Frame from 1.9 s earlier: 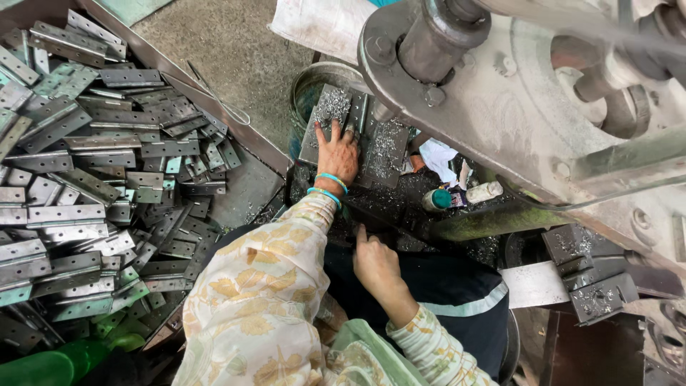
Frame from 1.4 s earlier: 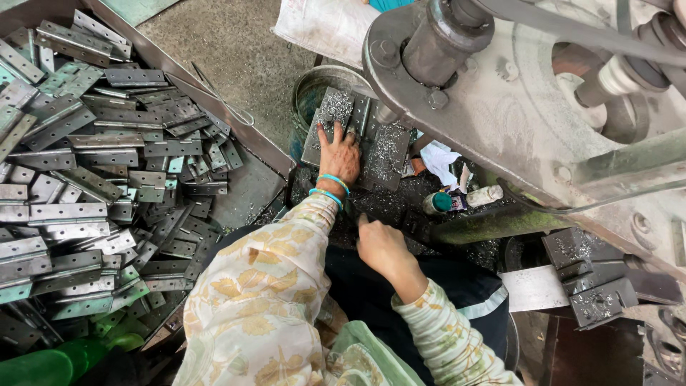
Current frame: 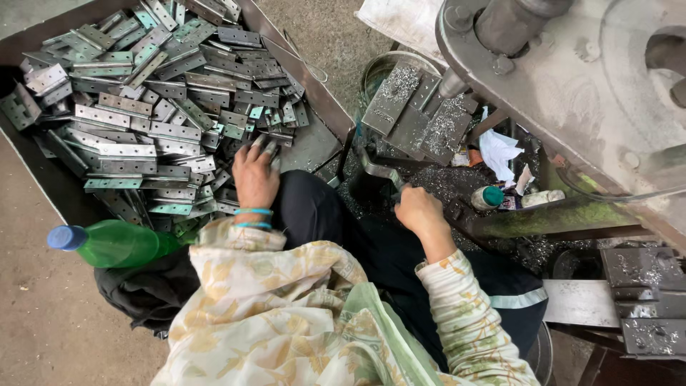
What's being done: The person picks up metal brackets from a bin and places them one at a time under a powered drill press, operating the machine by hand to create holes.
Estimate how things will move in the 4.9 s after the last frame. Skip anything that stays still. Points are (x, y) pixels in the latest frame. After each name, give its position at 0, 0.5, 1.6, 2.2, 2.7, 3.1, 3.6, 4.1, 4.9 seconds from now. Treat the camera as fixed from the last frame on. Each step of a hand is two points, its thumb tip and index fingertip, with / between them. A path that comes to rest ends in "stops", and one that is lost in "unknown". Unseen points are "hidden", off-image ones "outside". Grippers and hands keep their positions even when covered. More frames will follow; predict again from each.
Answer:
drill press feed lever with dark grip: (406, 197) (395, 215) (397, 188) (393, 190) (394, 215) (397, 226) stops
left hand: (277, 164)/(272, 148) (263, 199)/(257, 186) (386, 121)/(391, 108) (409, 99)/(410, 91) (280, 163)/(277, 140) (244, 201)/(237, 187) (264, 190)/(263, 180) (261, 188)/(257, 170) (269, 191)/(265, 175)
right hand: (397, 207)/(408, 195) (389, 226)/(400, 202) (388, 202)/(399, 179) (386, 204)/(397, 176) (381, 233)/(391, 202) (377, 231)/(400, 201) (383, 242)/(403, 219) (383, 245)/(401, 223) (383, 247)/(401, 229)

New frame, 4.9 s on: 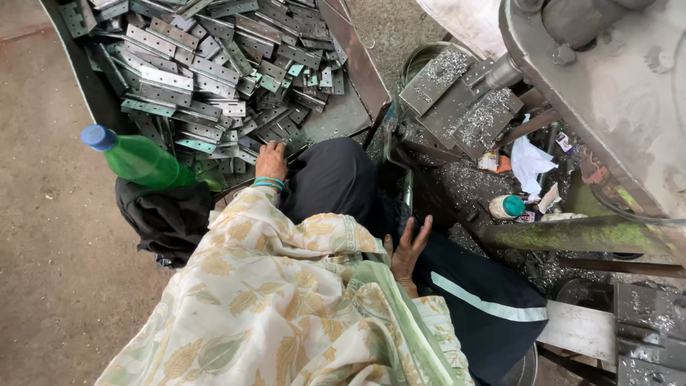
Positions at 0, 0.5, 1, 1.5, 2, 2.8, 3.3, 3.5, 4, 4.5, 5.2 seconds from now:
drill press feed lever with dark grip: (405, 223) (405, 223) (405, 223) (403, 211) (407, 202) (414, 198) (410, 196) (414, 190) (406, 202) (413, 192) (403, 203)
perforated steel hinge bracket: hidden hidden (291, 144) (443, 83) (450, 104) (446, 103) (447, 100) (447, 99) (450, 96) (452, 95) (454, 92)
left hand: (286, 158)/(285, 141) (284, 157)/(289, 144) (285, 147)/(287, 130) (423, 97)/(440, 87) (427, 137)/(439, 125) (425, 123)/(430, 115) (427, 120)/(433, 110) (428, 120)/(432, 110) (429, 118)/(433, 111) (429, 114)/(436, 106) (433, 112)/(440, 103)
right hand: (387, 234)/(410, 219) (388, 234)/(410, 218) (389, 236)/(411, 215) (387, 232)/(406, 209) (392, 220)/(421, 197) (409, 196)/(427, 192) (406, 193)/(428, 184) (409, 187)/(427, 180) (400, 201)/(419, 191) (406, 188)/(422, 180) (397, 202)/(417, 188)

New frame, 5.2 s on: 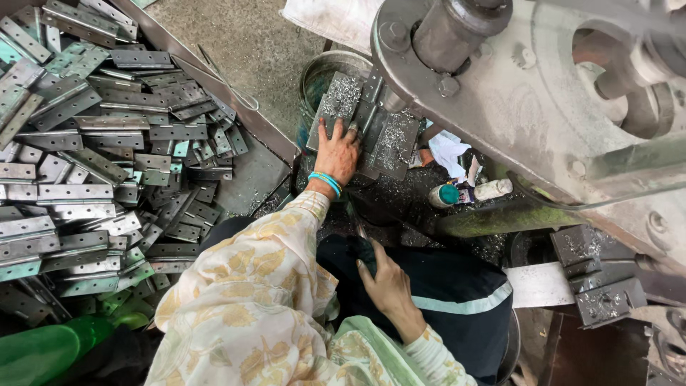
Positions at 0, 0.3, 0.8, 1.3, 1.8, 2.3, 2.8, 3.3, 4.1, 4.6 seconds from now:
drill press feed lever with dark grip: (366, 251) (372, 222) (373, 221) (365, 255) (372, 218) (381, 230) (381, 230) (381, 230) (360, 244) (361, 244)
perforated steel hinge bracket: (368, 122) (367, 116) (369, 111) (372, 110) (364, 144) (369, 155) (388, 150) (367, 144) (361, 135) (365, 120)
left hand: (356, 149)/(359, 136) (355, 141)/(358, 132) (356, 145)/(356, 135) (358, 140)/(360, 127) (347, 178)/(345, 171) (356, 169)/(357, 159) (362, 145)/(361, 132) (357, 169)/(357, 153) (350, 161)/(350, 150) (352, 147)/(354, 136)
right hand: (360, 261)/(373, 236) (367, 231)/(377, 214) (366, 230)/(377, 211) (357, 261)/(368, 237) (368, 226)/(378, 200) (401, 212)/(401, 195) (401, 165)/(409, 153) (372, 176)/(370, 162) (353, 257)/(367, 222) (352, 259)/(360, 223)

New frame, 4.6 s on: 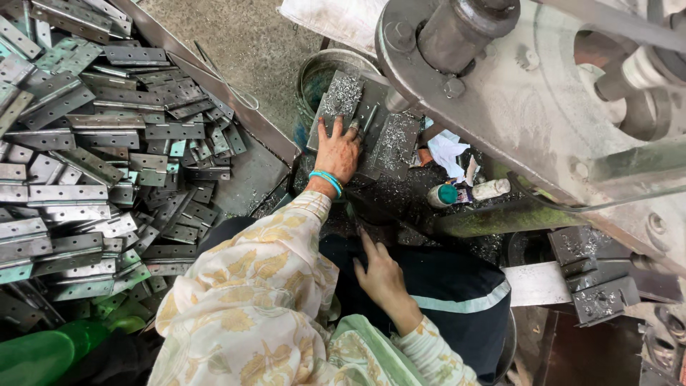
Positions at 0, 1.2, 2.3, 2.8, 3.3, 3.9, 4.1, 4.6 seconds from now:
drill press feed lever with dark grip: (363, 248) (361, 230) (363, 238) (374, 226) (369, 231) stops
perforated steel hinge bracket: (369, 122) (367, 107) (378, 117) stops
perforated steel hinge bracket: hidden hidden hidden (169, 156) (286, 147) (358, 159) stops
left hand: (355, 150)/(357, 139) (358, 145)/(357, 132) (177, 183)/(170, 171) (177, 178)/(178, 154) (270, 140)/(262, 111) (348, 134)/(351, 115) (350, 147)/(365, 123) (358, 186)/(352, 164)
right hand: (354, 263)/(362, 227) (353, 243)/(361, 215) (356, 243)/(362, 221) (362, 237)/(371, 221) (355, 250)/(366, 230) stops

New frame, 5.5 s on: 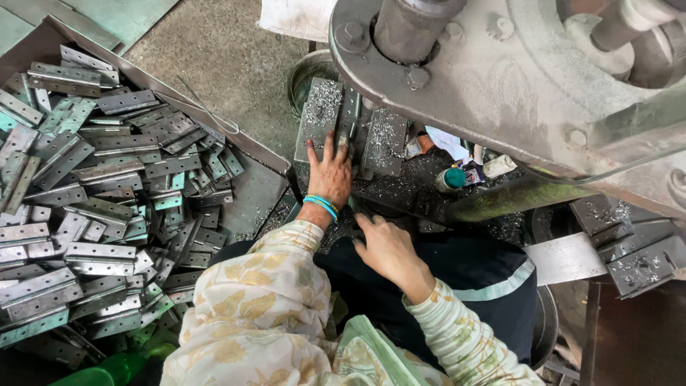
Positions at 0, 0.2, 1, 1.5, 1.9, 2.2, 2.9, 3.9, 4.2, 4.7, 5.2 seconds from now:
drill press feed lever with dark grip: (363, 223) (363, 222) (362, 217) (364, 241) (361, 230) (361, 226) (363, 233) (362, 221) (363, 217) (364, 219) (382, 234)
perforated steel hinge bracket: (350, 143) (351, 139) (350, 126) (349, 121) (351, 114) (353, 110) (352, 106) (351, 147) stops
left hand: (347, 169)/(347, 150) (344, 165)/(342, 149) (343, 155)/(344, 140) (345, 152)/(345, 137) (344, 141)/(345, 128) (342, 148)/(344, 132) (343, 141)/(343, 129) (341, 176)/(341, 167) (345, 181)/(343, 172) (355, 169)/(361, 154) (355, 173)/(374, 166)
right hand: (356, 243)/(359, 214) (355, 242)/(359, 214) (356, 235)/(360, 212) (355, 260)/(359, 241) (355, 257)/(360, 232) (354, 248)/(359, 230) (354, 254)/(358, 236) (353, 232)/(363, 206) (353, 230)/(364, 208) (355, 229)/(363, 208) (381, 208)/(399, 179)

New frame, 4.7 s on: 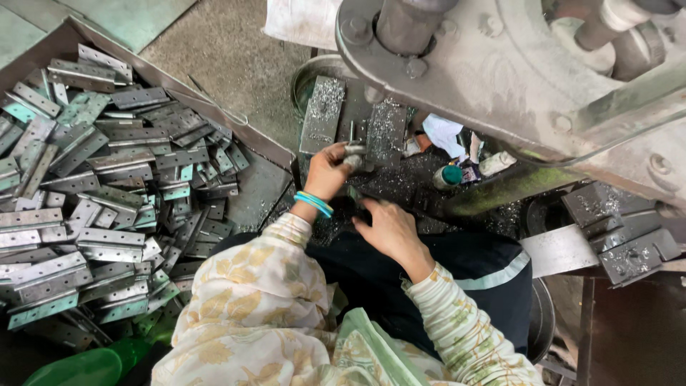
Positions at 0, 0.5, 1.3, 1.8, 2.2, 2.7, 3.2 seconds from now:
drill press feed lever with dark grip: (363, 211) (381, 223) stops
left hand: (355, 164)/(361, 150) (356, 166)/(373, 160) (361, 208)/(381, 191) (363, 205)/(382, 185) (362, 201)/(380, 182) (365, 194)/(381, 181) (369, 208)/(383, 189)
right hand: (355, 221)/(363, 202) (380, 199)/(398, 171) (391, 193)/(390, 180) (391, 194)/(398, 177) (391, 196)/(404, 177) (391, 192)/(397, 179) (394, 190)/(390, 173)

